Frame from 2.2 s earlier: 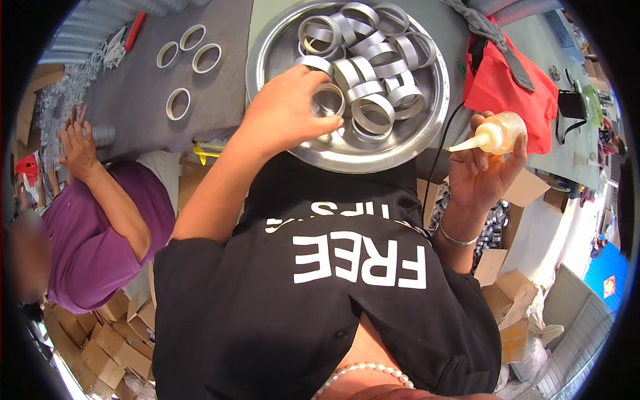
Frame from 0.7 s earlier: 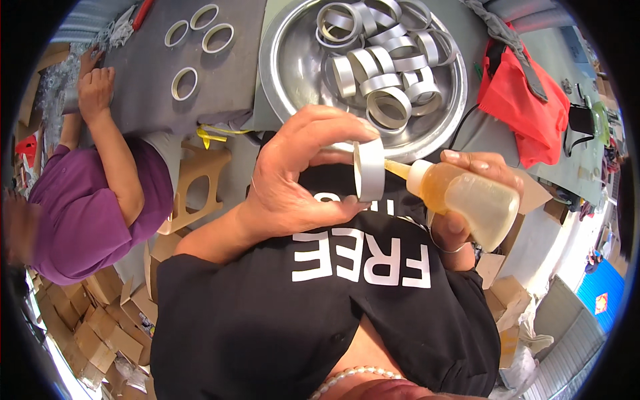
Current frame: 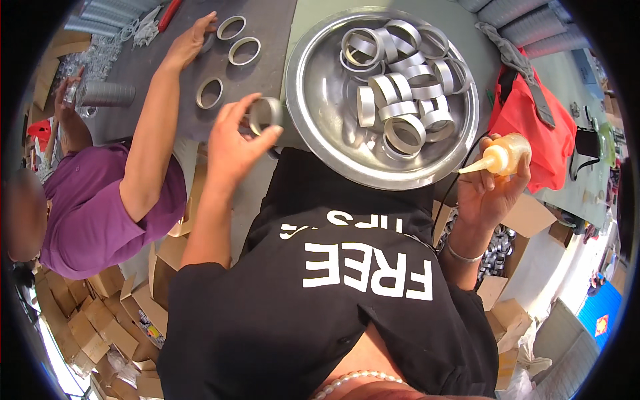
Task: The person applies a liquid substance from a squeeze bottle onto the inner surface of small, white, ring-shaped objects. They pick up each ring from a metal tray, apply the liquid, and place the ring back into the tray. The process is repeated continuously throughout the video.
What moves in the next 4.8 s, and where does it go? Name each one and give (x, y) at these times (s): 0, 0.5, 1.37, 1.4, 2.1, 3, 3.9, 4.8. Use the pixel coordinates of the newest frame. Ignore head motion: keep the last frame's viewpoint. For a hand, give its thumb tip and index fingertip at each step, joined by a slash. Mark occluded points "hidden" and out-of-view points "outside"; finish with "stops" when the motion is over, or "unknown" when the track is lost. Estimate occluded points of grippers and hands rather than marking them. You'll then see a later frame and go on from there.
squeeze bottle of glue: (504, 155) (509, 162) (517, 203) (515, 206) (465, 233) (506, 163) (517, 167) (522, 174)
silver-white ring: (265, 116) (219, 58) stops
silver-white ring: (366, 106) (374, 115) (332, 129) (344, 137) (382, 181) (274, 116) (234, 75) (234, 75)
silver-white ring: (404, 133) (404, 133) (404, 133) (404, 133) (404, 133) (404, 133) (404, 133) (364, 77)
left hand: (275, 132)/(259, 99) (368, 138)/(373, 91) (325, 159)/(322, 110) (337, 166)/(330, 116) (371, 211)/(378, 153) (286, 138)/(267, 91) (384, 164)/(377, 139) (365, 132)/(371, 107)
right hand: (529, 160)/(498, 135) (533, 170)/(501, 137) (533, 239)/(525, 173) (530, 243)/(526, 177) (427, 252)/(489, 202) (530, 169)/(498, 140) (540, 178)/(510, 143) (545, 187)/(519, 152)

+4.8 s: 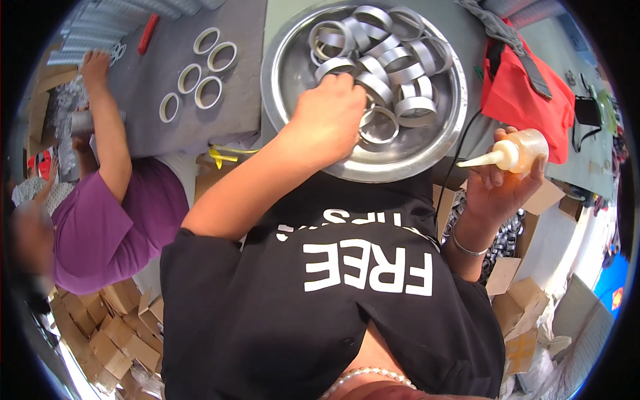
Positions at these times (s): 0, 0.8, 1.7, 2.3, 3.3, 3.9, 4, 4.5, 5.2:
squeeze bottle of glue: (519, 151) (525, 154) (477, 236) (477, 224) (509, 136) (519, 155) (519, 153) (495, 208) (483, 200)
silver-white ring: (337, 71) (309, 31) (367, 184) (369, 181) (216, 103) stops
silver-white ring: (415, 111) (415, 111) (415, 111) (415, 111) (415, 111) (360, 125) (159, 60) (378, 170) (385, 180)
left hand: (349, 127)/(352, 100) (274, 16)/(325, 21) (343, 147)/(391, 181) (382, 231)/(382, 137) (238, 114)/(215, 94) (329, 136)/(337, 98) (178, 79)/(235, 42) (352, 138)/(389, 169) (378, 213)/(385, 142)
right hand: (545, 163)/(512, 127) (549, 173)/(516, 123) (446, 285)/(509, 206) (455, 249)/(497, 187) (535, 141)/(496, 113) (546, 169)/(513, 128) (546, 167)/(514, 127) (493, 258)/(514, 168) (480, 219)/(501, 162)

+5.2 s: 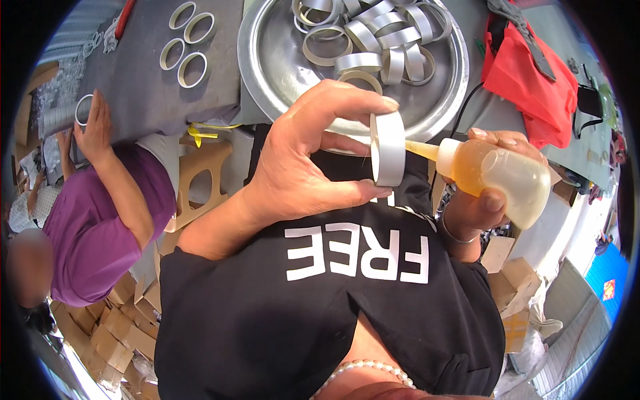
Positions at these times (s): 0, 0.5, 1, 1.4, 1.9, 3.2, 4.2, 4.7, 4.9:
squeeze bottle of glue: (494, 176) (490, 117) (511, 112) (519, 118) (509, 113) (484, 184) (513, 110) (511, 115) (514, 120)
silver-white ring: (387, 148) (385, 154) (182, 61) (165, 43) stops
silver-white ring: (360, 83) (360, 83) (360, 83) (369, 88) (295, 127) (358, 169) (181, 61) stops
silver-white ring: (358, 62) (358, 62) (358, 62) (358, 62) (358, 62) (358, 62) (358, 62) (342, 93) (344, 96)
left hand: (377, 186)/(386, 106) (367, 165)/(389, 124) (212, 70)/(182, 53) (377, 109)/(350, 73) (292, 153)/(302, 95) (357, 185)/(368, 140) (342, 77)/(347, 40) (347, 103)/(331, 71) (348, 117)/(337, 78)
right hand: (493, 196)/(511, 137) (520, 122)/(478, 96) (537, 118)/(503, 89) (547, 128)/(514, 96) (538, 125)/(501, 89) (478, 209)/(503, 138) (541, 118)/(506, 88) (538, 127)/(502, 93) (540, 133)/(503, 95)

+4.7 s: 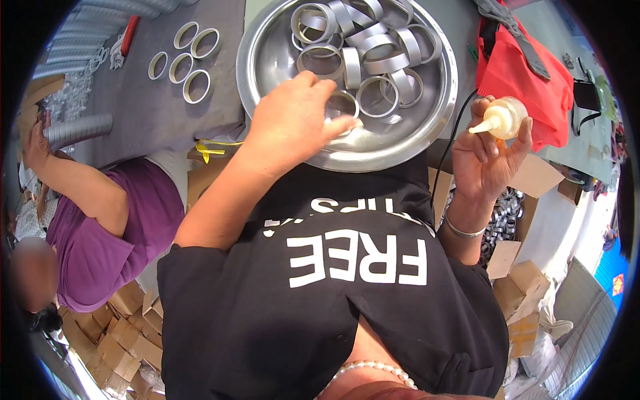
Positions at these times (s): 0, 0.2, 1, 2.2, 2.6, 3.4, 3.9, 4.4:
squeeze bottle of glue: (504, 118) (506, 122) (456, 218) (496, 114) (499, 114) (506, 153) (462, 213) (479, 189)
silver-white ring: (340, 108) (342, 111) (361, 162) (227, 118) (206, 90) stops
silver-white ring: (351, 67) (351, 67) (351, 67) (351, 67) (351, 67) (356, 155) (361, 161) (372, 174)
left hand: (344, 118)/(329, 87) (347, 131)/(334, 94) (347, 143)/(373, 145) (239, 129)/(214, 92) (334, 103)/(348, 53) (320, 118)/(376, 143) (353, 153)/(372, 131) (364, 193)/(377, 136)
right hand: (531, 127)/(493, 97) (533, 132)/(494, 98) (412, 244)/(485, 183) (520, 114)/(485, 95) (528, 118)/(485, 92) (537, 179)/(506, 111) (429, 231)/(493, 172) (473, 211)/(494, 145)

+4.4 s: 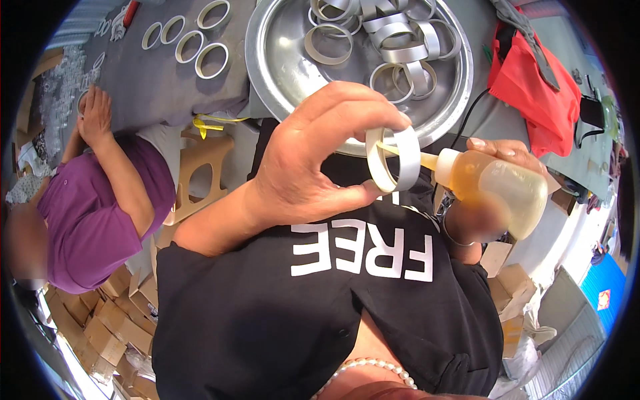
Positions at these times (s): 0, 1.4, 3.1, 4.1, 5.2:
squeeze bottle of glue: (493, 186) (527, 127) (539, 33) (496, 42) (447, 204)
crumpled gray rag: hidden hidden hidden (583, 65) (523, 216)
silver-white ring: (393, 157) (176, 46) (176, 46) (176, 46) hidden
left hand: (374, 178)/(398, 119) (344, 45)/(312, 9) (552, 50)/(538, 20) (516, 50)/(503, 48) (460, 233)/(464, 194)
right hand: (488, 207)/(509, 145) (550, 135)/(524, 107) (562, 134)/(552, 129) unknown

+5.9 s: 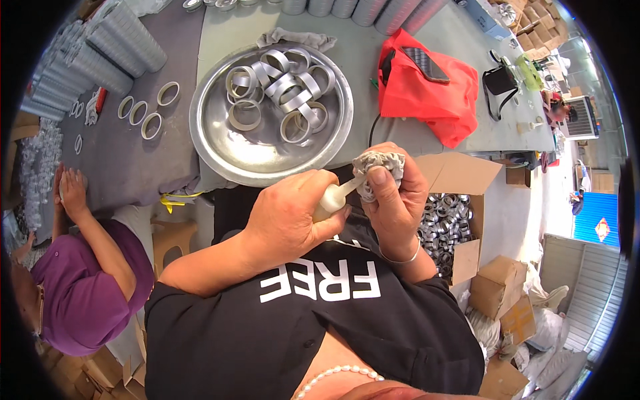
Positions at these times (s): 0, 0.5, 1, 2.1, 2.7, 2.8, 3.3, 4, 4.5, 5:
squeeze bottle of glue: (326, 203) (290, 188) (311, 139) (412, 127) (367, 180) (366, 182) (380, 184) (402, 147) (407, 120) (426, 121)
crumpled gray rag: (378, 171) (395, 61) (344, 38) stops
silver-white ring: (294, 127) (294, 127) hidden (285, 149) (289, 160) (289, 160) (289, 160) (305, 180) (163, 163) (140, 150)
left hand: (345, 212)/(335, 188) (306, 178)/(305, 178) (300, 136)/(291, 102) (260, 135)/(292, 137) (263, 139)/(303, 158) (264, 136)/(305, 157) (298, 190)/(290, 132) (302, 185)/(309, 170) (173, 168)/(150, 146) (266, 128)/(241, 105)
right hand: (374, 171)/(367, 160) (410, 52)/(397, 51) (341, 155)/(320, 116) (439, 146)/(417, 100) (356, 231)/(368, 152) (355, 229)/(366, 154) (369, 224)/(382, 159) (424, 144)/(397, 119) (430, 114)/(399, 108) (457, 119)/(412, 102)

